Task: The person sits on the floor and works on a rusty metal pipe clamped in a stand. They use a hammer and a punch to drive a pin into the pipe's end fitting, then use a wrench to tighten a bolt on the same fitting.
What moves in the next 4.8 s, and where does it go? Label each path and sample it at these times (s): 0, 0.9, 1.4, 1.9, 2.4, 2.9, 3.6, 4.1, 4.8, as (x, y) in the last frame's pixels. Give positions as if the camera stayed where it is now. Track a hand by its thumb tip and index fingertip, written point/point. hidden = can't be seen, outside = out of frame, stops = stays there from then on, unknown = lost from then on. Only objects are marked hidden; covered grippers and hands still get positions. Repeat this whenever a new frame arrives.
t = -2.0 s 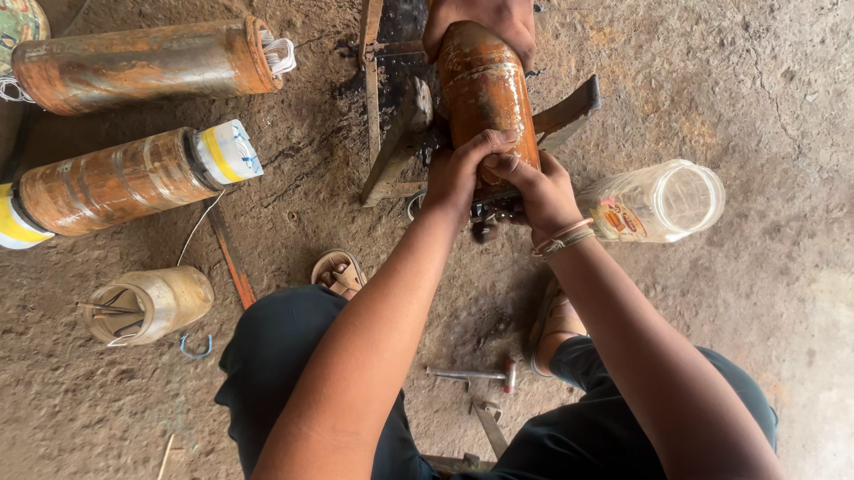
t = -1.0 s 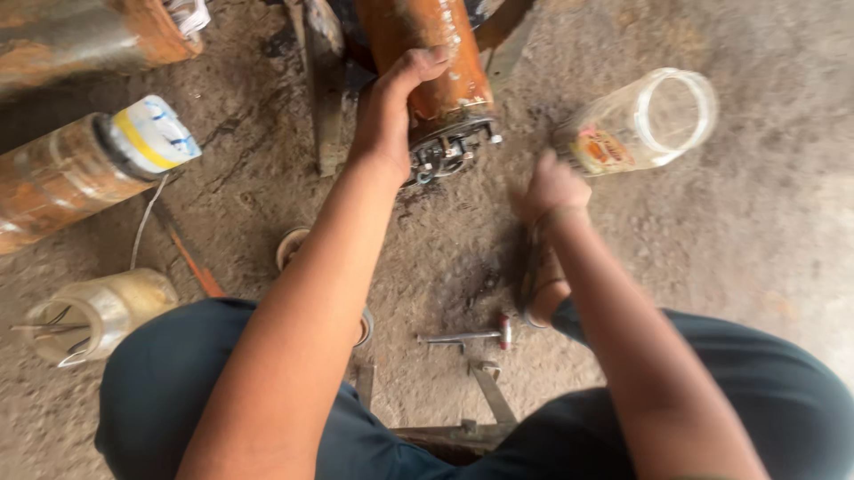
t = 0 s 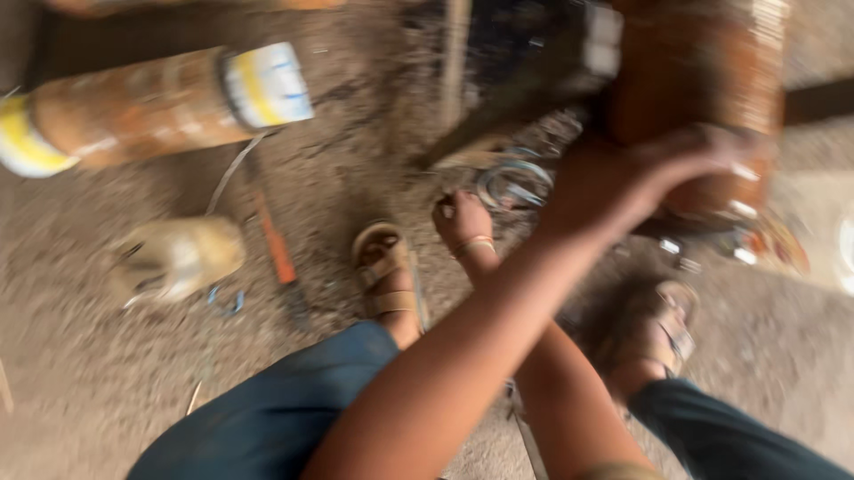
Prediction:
rusty orange pump cylinder with end fitting: (697, 107) (780, 43) outside outside outside outside stops
small reddish cap: (447, 211) (395, 105) stops
left hand: (734, 136)/(744, 127) (844, 204)/(802, 176) (770, 117)/(724, 65) (677, 48)/(629, 48) outside/(561, 11) (534, 32)/(501, 17) (373, 143)/(370, 82) (377, 289)/(373, 266) (351, 234)/(352, 226)
right hand: (431, 195)/(443, 193) (420, 174)/(437, 161) (548, 314)/(550, 300) (582, 358)/(579, 317) (564, 276)/(569, 220) (661, 121)/(705, 55) (584, 242)/(591, 213) (725, 305)/(718, 263) (733, 340)/(724, 313)

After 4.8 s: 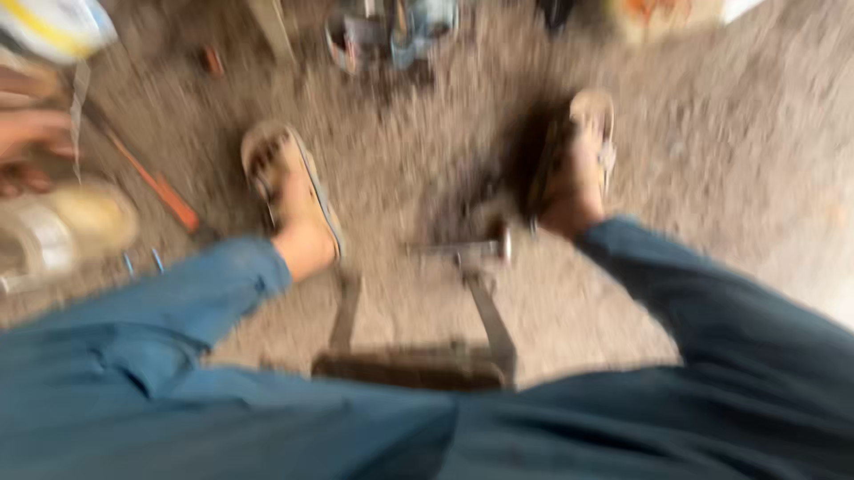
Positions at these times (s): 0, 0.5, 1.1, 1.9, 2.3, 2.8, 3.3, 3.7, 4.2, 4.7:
red-tipped mallet with metal handle: (470, 248) (476, 246) (455, 244) (495, 253) stops
L-shaped hex key: hidden hidden hidden (392, 107) (409, 34) outside outside outside outside outside
left hand: (271, 228)/(273, 218) (434, 282)/(432, 281) (437, 296)/(433, 299) (382, 117)/(387, 115) (347, 48)/outside (325, 137)/(286, 45) (285, 182)/(262, 102) (307, 156)/(280, 86) outside outside
right hand: (692, 200)/(680, 173) (485, 254)/(482, 245) (459, 250)/(462, 248) (405, 124)/(398, 86) outside outside outside outside outside outside

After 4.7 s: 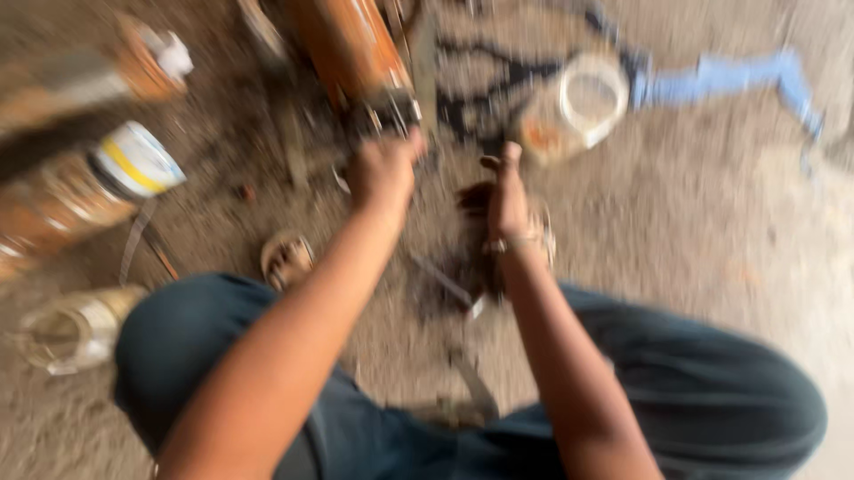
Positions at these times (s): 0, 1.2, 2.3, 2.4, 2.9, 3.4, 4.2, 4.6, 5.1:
red-tipped mallet with metal handle: (450, 284) (561, 156) (512, 104) (501, 99) (498, 110) (513, 85) (499, 104) (521, 97) (538, 108)
L-shaped hex key: (399, 123) (409, 156) (408, 155) (407, 156) (407, 147) (411, 140) (413, 127) (422, 139) (436, 143)
left hand: (416, 136)/(420, 150) (419, 155)/(425, 177) (420, 158)/(427, 184) (420, 157)/(427, 183) (420, 156)/(430, 171) (424, 149)/(434, 164) (426, 133)/(441, 146) (446, 142)/(468, 146) (458, 133)/(482, 136)
right hand: (516, 148)/(477, 158) (635, 126)/(627, 108) (610, 62)/(597, 57) (602, 58)/(592, 63) (587, 100)/(595, 72) (680, 68)/(628, 18) (695, 75)/(640, 20) (704, 72)/(649, 28) (739, 80)/(684, 29)

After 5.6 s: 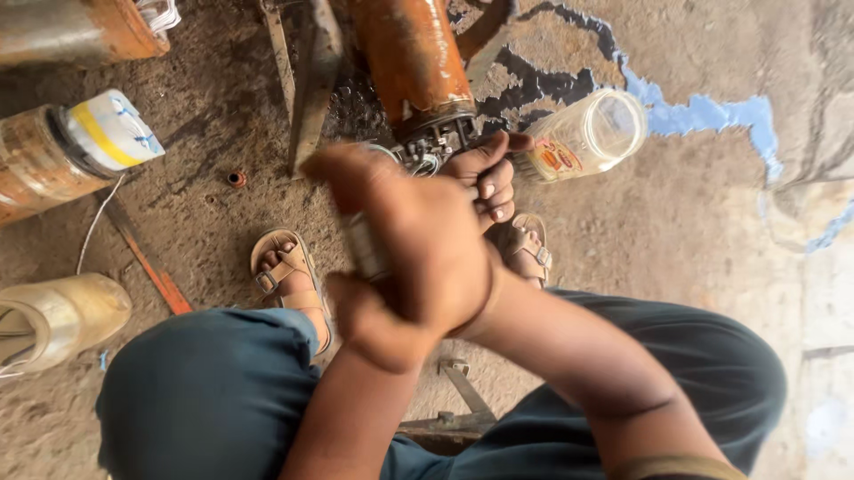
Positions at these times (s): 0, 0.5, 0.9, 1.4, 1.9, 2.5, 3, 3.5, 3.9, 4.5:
red-tipped mallet with metal handle: (380, 233) (418, 216) (442, 203) hidden hidden (604, 140) (392, 213) (390, 217) (387, 220) (383, 226)
L-shaped hex key: (464, 139) (487, 156) (476, 155) (463, 140) (455, 138) (449, 133) (454, 133) (449, 136) stops
left hand: (482, 138)/(514, 144) (488, 261)/(474, 256) (441, 211)/(417, 211) (480, 159)/(480, 191) (473, 158)/(475, 185) (458, 154)/(474, 164) (275, 135)/(283, 141) (471, 150)/(476, 175) (468, 148)/(476, 171) (443, 153)/(445, 165)
right hand: (364, 285)/(332, 172) (352, 270)/(335, 228) (461, 208)/(455, 200) (400, 235)/(390, 239) (428, 191)/(410, 188) (685, 97)/(704, 41) (329, 280)/(314, 262) (410, 227)/(403, 223) (489, 180)/(469, 178) (392, 251)/(370, 240)

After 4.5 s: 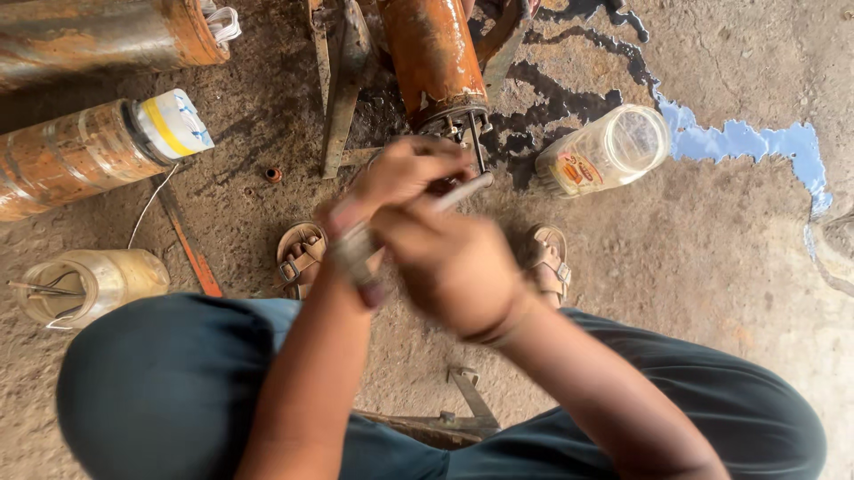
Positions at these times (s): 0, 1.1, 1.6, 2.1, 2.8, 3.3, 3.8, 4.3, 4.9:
red-tipped mallet with metal handle: (407, 224) (518, 206) (619, 216) (476, 282) (443, 321) stops
left hand: (469, 159)/(471, 172) (489, 151)/(495, 163) (486, 146)/(483, 164) (489, 144)/(487, 160) (492, 147)/(481, 156) (495, 143)/(489, 144) (486, 137)/(490, 142) (490, 131)/(498, 132) (482, 127)/(490, 134)
right hand: (413, 244)/(393, 231) (518, 176)/(506, 167) (521, 183)/(528, 166) (458, 299)/(456, 300) (533, 170)/(480, 196) (502, 170)/(505, 178) (489, 178)/(492, 158) (487, 175)/(477, 178) (488, 170)/(490, 159)

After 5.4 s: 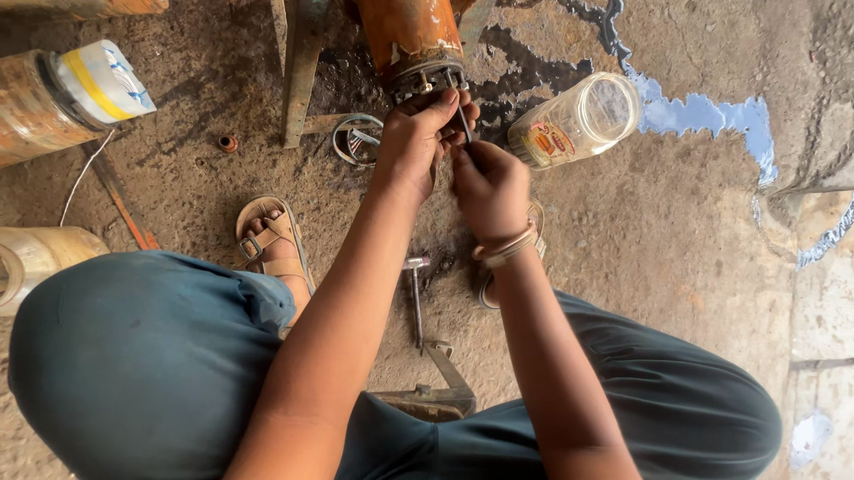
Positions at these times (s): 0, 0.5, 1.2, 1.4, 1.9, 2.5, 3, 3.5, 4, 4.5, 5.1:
L-shaped hex key: (463, 117) (460, 118) (470, 121) (467, 120) (463, 133) (484, 152) (470, 197) (501, 174) hidden hidden hidden
small metal bolt: hidden hidden (451, 75) (452, 77) (449, 77) (461, 100) (454, 164) (467, 147) hidden hidden hidden
left hand: (455, 93)/(461, 99) (454, 89)/(455, 94) (458, 94)/(465, 95) (456, 94)/(470, 98) (455, 94)/(457, 101) (457, 105)/(475, 109) (445, 149)/(459, 154) (455, 143)/(469, 146) (467, 314)/(470, 312) (343, 319)/(336, 317) (400, 332)/(390, 336)
right hand: (461, 144)/(462, 156) (474, 127)/(460, 147) (466, 147)/(447, 170) (489, 133)/(457, 150) (468, 165)/(474, 149) (513, 179)/(493, 192) (486, 225)/(485, 240) (544, 179)/(521, 187) (575, 306)/(561, 343) (560, 327)/(540, 361) (563, 341)/(540, 362)

